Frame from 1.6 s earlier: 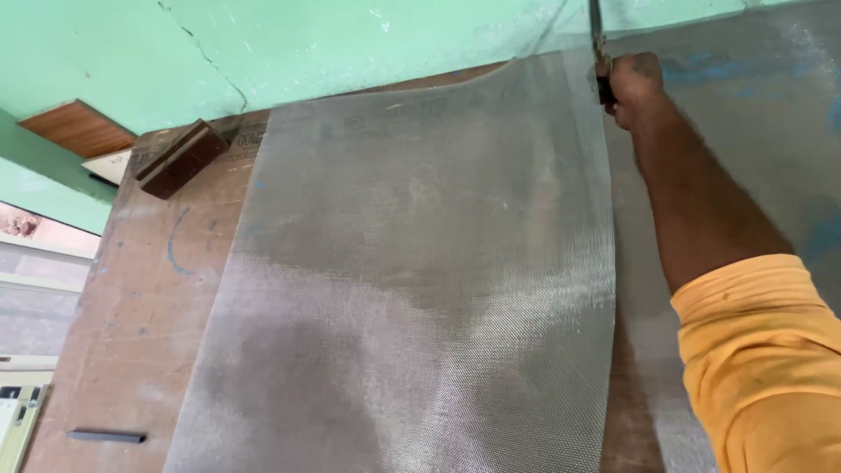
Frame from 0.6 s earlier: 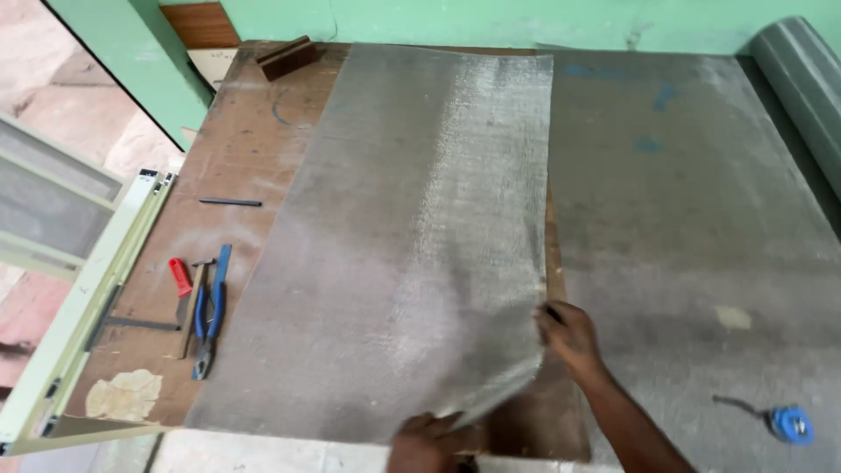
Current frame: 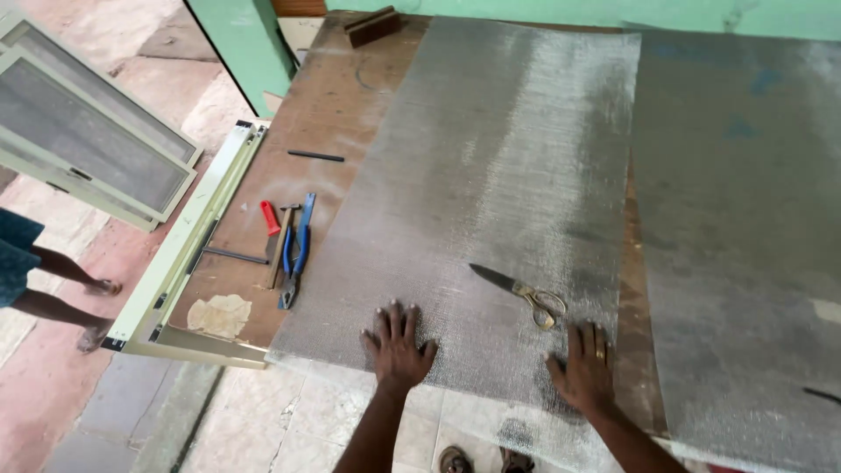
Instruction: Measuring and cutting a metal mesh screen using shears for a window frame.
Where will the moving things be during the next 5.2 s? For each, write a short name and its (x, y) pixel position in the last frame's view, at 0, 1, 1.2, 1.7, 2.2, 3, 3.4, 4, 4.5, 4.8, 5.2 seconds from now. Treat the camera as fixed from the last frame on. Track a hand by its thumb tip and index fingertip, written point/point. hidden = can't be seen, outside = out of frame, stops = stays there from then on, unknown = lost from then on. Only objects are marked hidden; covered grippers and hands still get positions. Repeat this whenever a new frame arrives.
flat metal mesh sheet: (493, 191) (485, 157) stops
blue tape measure: outside outside outside outside (611, 321) (592, 331) stops
left hand: (437, 345)/(414, 308) (635, 461)/(640, 425) outside (840, 428)/outside (600, 324)/(582, 299) unknown
right hand: (548, 354)/(565, 320) outside outside outside outside outside outside outside (822, 429)/outside outside outside

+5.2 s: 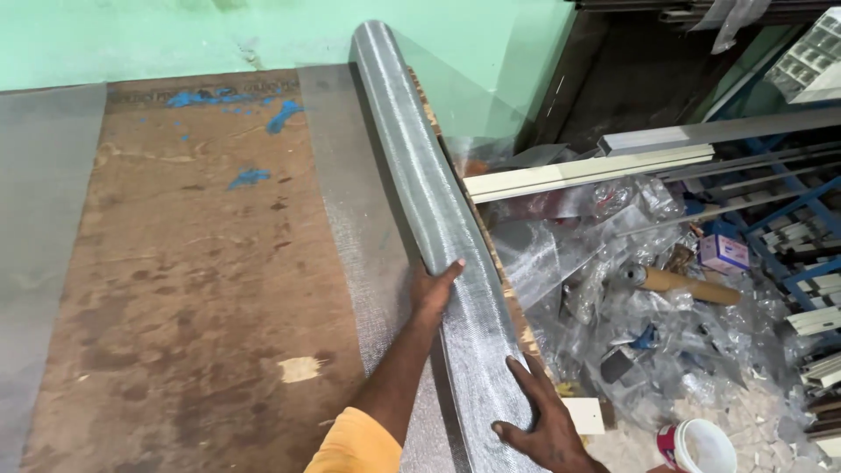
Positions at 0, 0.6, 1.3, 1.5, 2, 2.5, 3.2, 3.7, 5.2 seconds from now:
flat metal mesh sheet: (37, 236) (37, 236) (37, 236) (37, 236) (37, 236) (37, 236) outside outside outside
roll of metal mesh: (444, 236) (453, 224) (459, 229) (467, 227) (452, 211) (439, 196) hidden hidden hidden
left hand: (463, 264)/(432, 255) (454, 259)/(420, 248) (483, 251)/(426, 233) (490, 253)/(434, 237) (372, 379)/(340, 350) outside outside outside outside
right hand: (498, 433)/(508, 355) (488, 427)/(491, 355) (510, 442)/(521, 358) (519, 446)/(528, 362) unknown

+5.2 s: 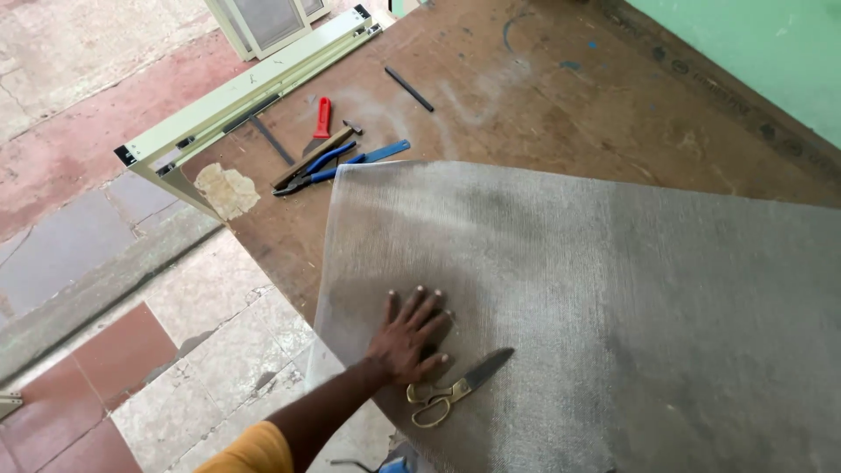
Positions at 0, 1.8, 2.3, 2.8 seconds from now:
flat metal mesh sheet: (605, 322) (490, 251) (501, 283) (546, 366)
left hand: (445, 356)/(445, 303) (408, 353)/(398, 313) (403, 360)/(400, 313) (418, 321)/(403, 278)

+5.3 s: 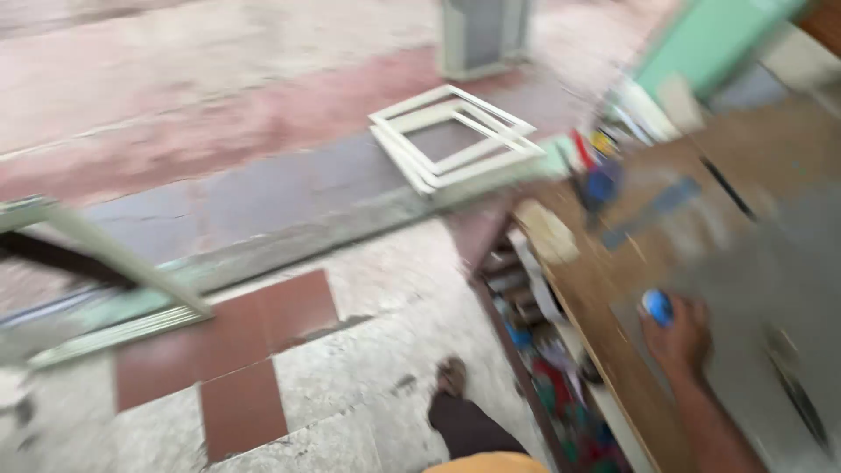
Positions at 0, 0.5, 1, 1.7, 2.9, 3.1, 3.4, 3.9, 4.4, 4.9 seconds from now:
blue tape measure: (657, 307) (632, 281) (612, 261) (447, 355) (274, 354) (239, 354) (271, 320) (285, 306) stops

